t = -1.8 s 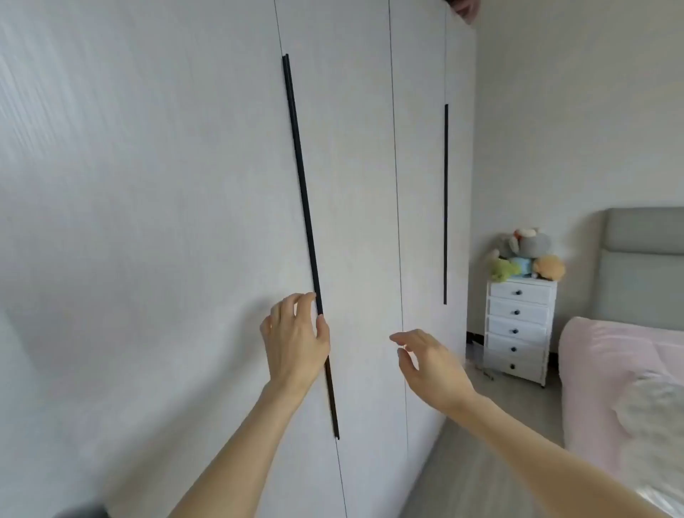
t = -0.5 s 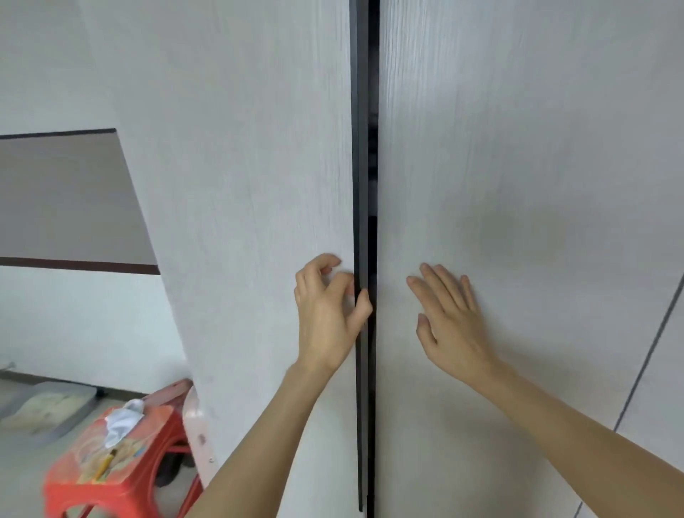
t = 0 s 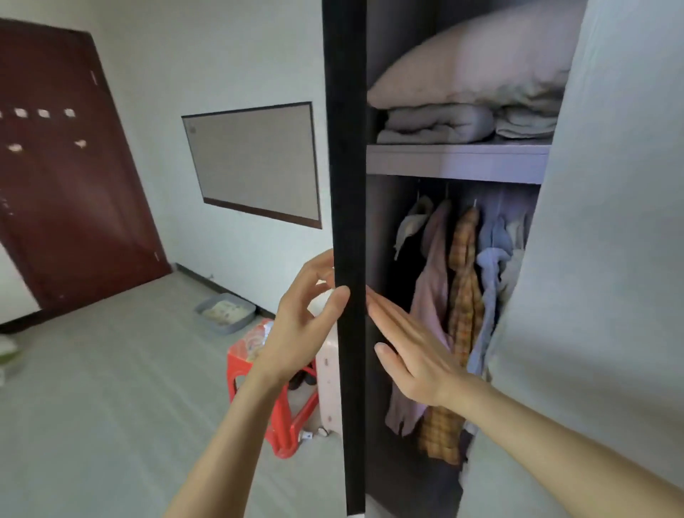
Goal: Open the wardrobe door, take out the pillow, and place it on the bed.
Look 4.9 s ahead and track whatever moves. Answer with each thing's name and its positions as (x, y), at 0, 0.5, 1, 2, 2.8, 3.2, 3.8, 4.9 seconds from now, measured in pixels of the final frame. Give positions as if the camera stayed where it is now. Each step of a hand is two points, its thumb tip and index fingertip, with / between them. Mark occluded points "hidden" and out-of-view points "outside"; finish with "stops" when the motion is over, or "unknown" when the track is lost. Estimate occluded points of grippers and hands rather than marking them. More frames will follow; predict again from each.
white wardrobe door with long black handle: (347, 235) (243, 217) (224, 204) stops
plain white wardrobe door: (604, 288) hidden hidden outside outside hidden hidden hidden
pale pink pillow with bow patch: (486, 62) (486, 62) (486, 62) (486, 62) (486, 62) (486, 62) (486, 62) outside
left hand: (349, 286)/(356, 268) (156, 283)/(139, 225) (172, 273)/(156, 236) (552, 182)/(570, 149) outside unknown
right hand: (372, 337)/(362, 287) (221, 314)/(187, 282) (246, 294)/(223, 278) (606, 262)/(605, 214) outside unknown

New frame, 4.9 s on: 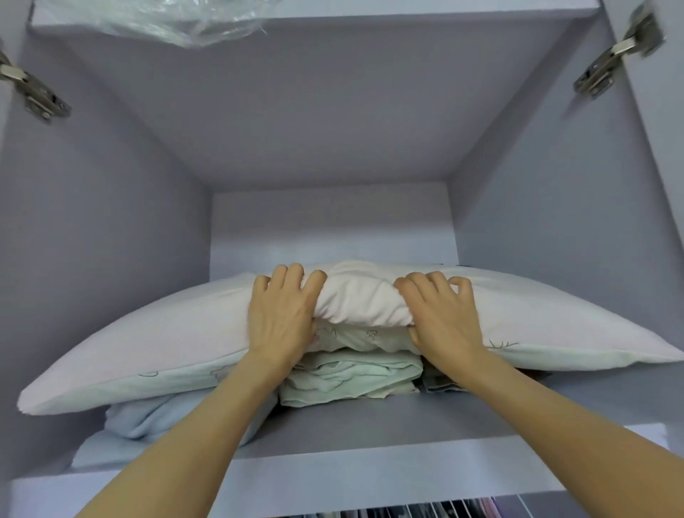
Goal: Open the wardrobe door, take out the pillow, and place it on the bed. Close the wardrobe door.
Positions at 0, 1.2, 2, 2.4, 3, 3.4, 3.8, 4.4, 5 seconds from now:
pale pink pillow with bow patch: (358, 315) outside outside hidden hidden hidden hidden hidden hidden
left hand: (289, 329)/(307, 294) (310, 442)/(271, 391) outside unknown
right hand: (427, 321)/(405, 290) (379, 339)/(387, 292) (376, 445)/(380, 433) outside unknown

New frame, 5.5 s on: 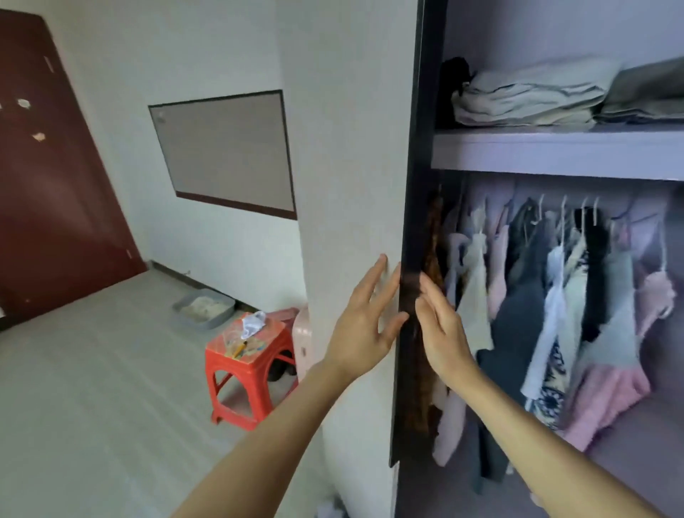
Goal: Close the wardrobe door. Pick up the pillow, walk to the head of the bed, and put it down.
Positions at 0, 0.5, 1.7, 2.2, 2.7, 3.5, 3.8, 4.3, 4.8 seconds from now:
white wardrobe door with long black handle: (353, 224) (376, 171) (411, 288) (348, 151) (369, 129) (376, 159) (384, 193) stops
plain white wardrobe door: outside outside outside (629, 212) (681, 162) (679, 186) (679, 186) hidden hidden
left hand: (406, 309)/(398, 261) (461, 277)/(462, 229) outside (487, 222)/(466, 175) (482, 203)/(479, 205) (488, 224)/(475, 186) (408, 266)/(403, 234) outside unknown
right hand: (413, 299)/(414, 269) (524, 302)/(520, 273) outside (509, 299)/(505, 252) (521, 284)/(509, 239) (523, 294)/(513, 237) (440, 304)/(431, 283) outside outside

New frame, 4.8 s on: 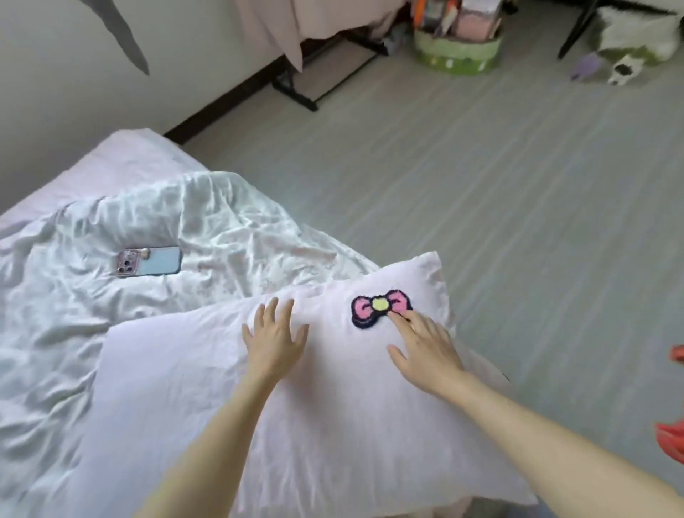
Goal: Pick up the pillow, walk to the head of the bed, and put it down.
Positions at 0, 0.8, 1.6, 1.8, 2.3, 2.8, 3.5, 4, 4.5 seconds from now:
pale pink pillow with bow patch: (299, 411) (318, 391) outside outside (516, 57) outside outside (36, 9) outside
left hand: (304, 324)/(288, 298) (287, 289)/(286, 314) outside/(632, 96) (635, 81)/(606, 91) (458, 55)/(447, 64) outside outside outside outside
right hand: (389, 340)/(391, 306) (344, 316)/(339, 270) outside (680, 61)/(671, 57) (528, 12)/(516, 16) outside outside outside outside

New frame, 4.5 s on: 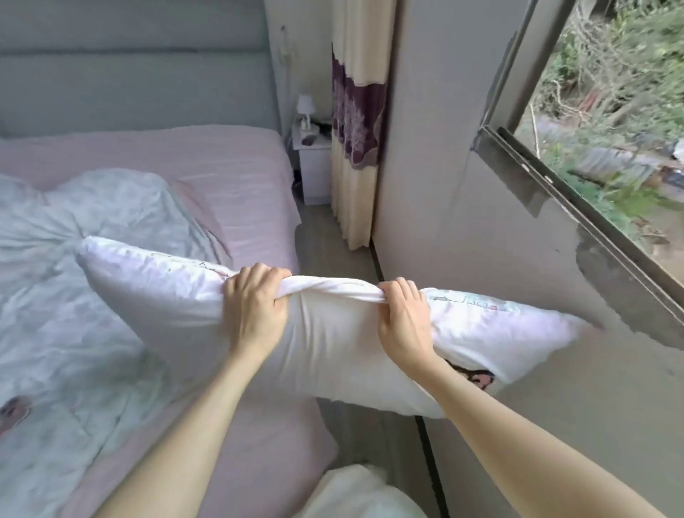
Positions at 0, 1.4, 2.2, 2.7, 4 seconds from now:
pale pink pillow with bow patch: (326, 336) (245, 58) (200, 71) (205, 91) (194, 95)
left hand: (282, 291)/(284, 280) (210, 73)/(209, 67) (176, 83)/(166, 77) (197, 128)/(187, 144) (203, 125)/(194, 144)
right hand: (388, 302)/(381, 292) (252, 67)/(248, 67) (203, 79)/(200, 78) (217, 108)/(216, 104) (222, 109)/(227, 113)

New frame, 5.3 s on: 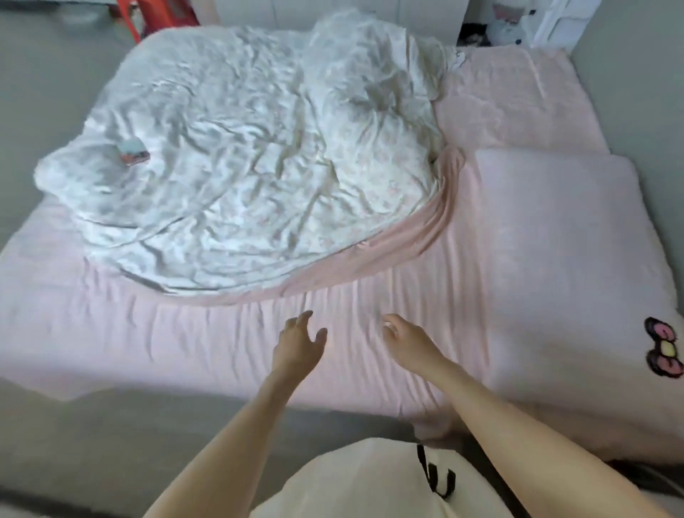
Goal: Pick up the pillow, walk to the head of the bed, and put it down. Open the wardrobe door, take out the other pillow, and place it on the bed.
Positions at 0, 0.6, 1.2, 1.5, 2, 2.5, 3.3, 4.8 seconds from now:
left hand: (322, 327)/(308, 309) outside outside outside outside outside outside outside
right hand: (384, 325)/(379, 316) (6, 330)/(8, 329) outside outside outside outside outside outside

